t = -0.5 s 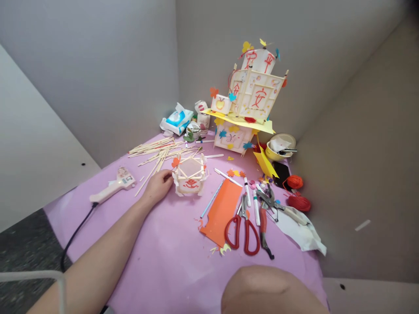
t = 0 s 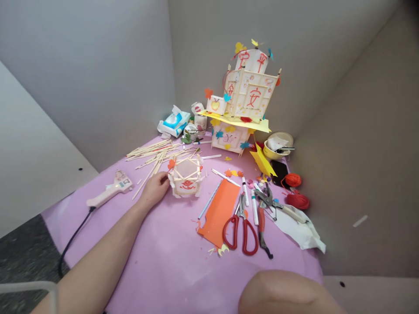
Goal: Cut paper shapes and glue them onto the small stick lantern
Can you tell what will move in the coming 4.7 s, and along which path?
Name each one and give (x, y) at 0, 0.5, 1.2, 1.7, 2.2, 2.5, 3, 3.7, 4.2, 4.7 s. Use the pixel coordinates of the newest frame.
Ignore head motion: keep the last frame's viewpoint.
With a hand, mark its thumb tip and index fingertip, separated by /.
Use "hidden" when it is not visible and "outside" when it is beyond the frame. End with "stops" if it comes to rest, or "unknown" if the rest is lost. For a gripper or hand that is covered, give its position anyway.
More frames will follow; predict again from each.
yellow paper sheet: (262, 160) (262, 160) (277, 147) (333, 124) outside (394, 119) (259, 206) (230, 214) (182, 180) (59, 95)
red-handled scissors: (240, 223) (240, 223) (240, 223) (240, 223) (240, 223) (240, 223) (240, 223) (240, 225) (239, 226) (252, 228)
left hand: (170, 181)/(173, 178) (170, 179)/(173, 177) (169, 178)/(174, 176) (170, 179)/(174, 177) (149, 172)/(150, 164) (180, 199)/(181, 191) (216, 248)/(222, 241) (212, 233)/(213, 232) unknown

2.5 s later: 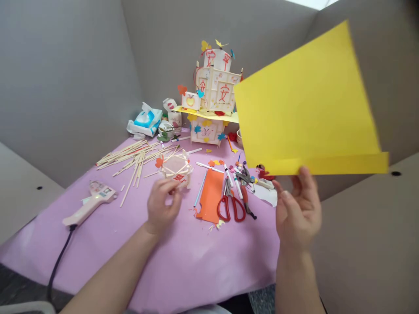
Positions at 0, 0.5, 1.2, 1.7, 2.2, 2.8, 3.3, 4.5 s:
yellow paper sheet: (306, 109) (243, 179) (223, 192) (185, 169) (75, 103) (225, 189) (224, 204) (222, 202)
red-handled scissors: (230, 201) (230, 201) (229, 203) (228, 204) (239, 202) (264, 245) (257, 235) (241, 264)
left hand: (178, 191)/(178, 183) (216, 221)/(219, 216) (211, 210)/(211, 211) unknown
right hand: (284, 190)/(305, 170) (245, 222)/(254, 201) (230, 240)/(224, 238) (232, 209)/(236, 204) (236, 225)/(238, 216) (247, 267)/(258, 255) (247, 245)/(251, 242) (235, 274)/(236, 274)

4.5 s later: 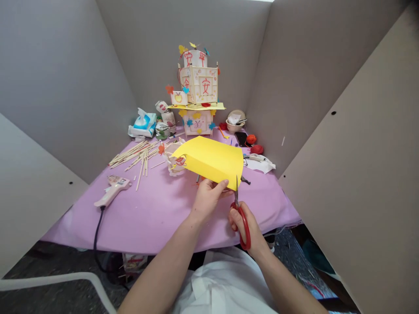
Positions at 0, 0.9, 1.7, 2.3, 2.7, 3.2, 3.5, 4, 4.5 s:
yellow paper sheet: (211, 160) (211, 163) (213, 164) (215, 165) (216, 164) (218, 167) (219, 169) (224, 176) (234, 183)
red-handled scissors: (239, 214) (240, 214) (244, 216) (248, 219) (248, 221) (247, 225) (246, 226) (245, 232) (239, 237)
left hand: (229, 180)/(229, 178) (230, 182)/(229, 179) (233, 182)/(232, 180) (234, 183)/(235, 180) (233, 185)/(233, 181) (231, 186)/(231, 184) (224, 183)/(225, 183) (221, 187)/(221, 187) (224, 190)/(223, 191)
right hand: (230, 210)/(233, 214) (231, 210)/(234, 215) (235, 211)/(237, 217) (239, 215)/(242, 220) (239, 217)/(243, 223) (237, 222)/(244, 227) (236, 226)/(244, 230) (234, 234)/(245, 236) (228, 241)/(239, 240)

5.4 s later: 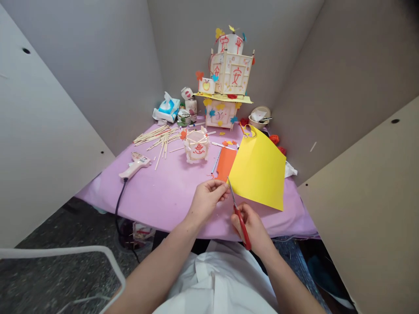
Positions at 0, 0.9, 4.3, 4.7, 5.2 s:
yellow paper sheet: (259, 169) (274, 170) (242, 146) (245, 151) (239, 140)
red-handled scissors: (238, 215) (239, 214) (232, 176) (231, 179) (233, 171)
left hand: (231, 184)/(230, 188) (228, 184)/(226, 187) (223, 157)/(220, 160) (223, 159)/(222, 161) (225, 153)/(224, 157)
right hand: (229, 214)/(237, 216) (229, 212)/(236, 215) (221, 172)/(225, 176) (223, 174)/(223, 179) (224, 165)/(227, 175)

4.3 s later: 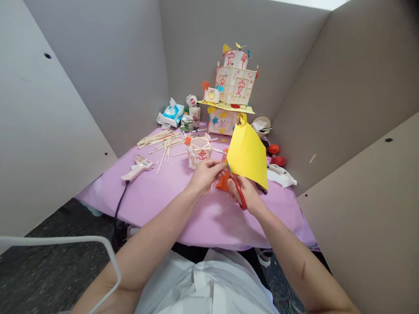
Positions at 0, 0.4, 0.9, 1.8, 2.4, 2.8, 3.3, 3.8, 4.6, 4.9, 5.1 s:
yellow paper sheet: (247, 155) (250, 160) (245, 150) (242, 155) (239, 164) stops
red-handled scissors: (236, 183) (235, 186) (238, 179) (242, 186) (247, 181) (246, 185) (243, 187) (229, 207) (219, 218) stops
small yellow paper cutout: hidden hidden hidden hidden (226, 172) (226, 193) (223, 195) (214, 189) (215, 193) stops
left hand: (227, 165)/(225, 167) (228, 166)/(226, 168) (230, 161)/(229, 165) (231, 168)/(228, 171) (228, 174)/(226, 175) (228, 195)/(226, 198) (222, 196)/(224, 198) (214, 193)/(214, 195) (215, 196)/(212, 200) stops
right hand: (226, 179)/(229, 183) (228, 182)/(227, 186) (229, 173)/(231, 182) (232, 181)/(241, 188) (233, 182)/(240, 182) (230, 187)/(240, 186) (227, 189)/(240, 186) (218, 205)/(224, 204) (208, 216)/(216, 216) (208, 215)/(217, 218) (209, 216)/(218, 220)

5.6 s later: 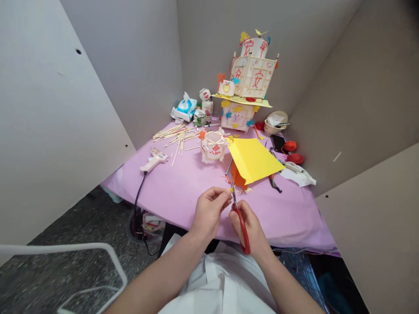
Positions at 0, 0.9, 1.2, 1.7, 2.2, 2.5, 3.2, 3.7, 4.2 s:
red-handled scissors: (239, 216) (250, 224) (251, 224) (253, 227) (264, 195) (264, 193) (272, 196) stops
small yellow paper cutout: (232, 190) (236, 196) (237, 197) (236, 198) (233, 194) (231, 193) (239, 200) (237, 199) (232, 196)
left hand: (233, 192)/(229, 195) (237, 196)/(235, 198) (237, 197)/(235, 199) (236, 198)/(235, 200) (233, 193)/(233, 196) (229, 195)/(231, 194) (238, 203)/(237, 201) (235, 200)/(236, 203) (232, 198)/(231, 202)
right hand: (228, 211)/(236, 216) (238, 222)/(249, 226) (239, 223)/(250, 227) (240, 225)/(251, 229) (259, 203)/(266, 201) (267, 197)/(272, 190) (242, 202)/(238, 199) (242, 201)/(236, 197) (241, 194)/(236, 193)

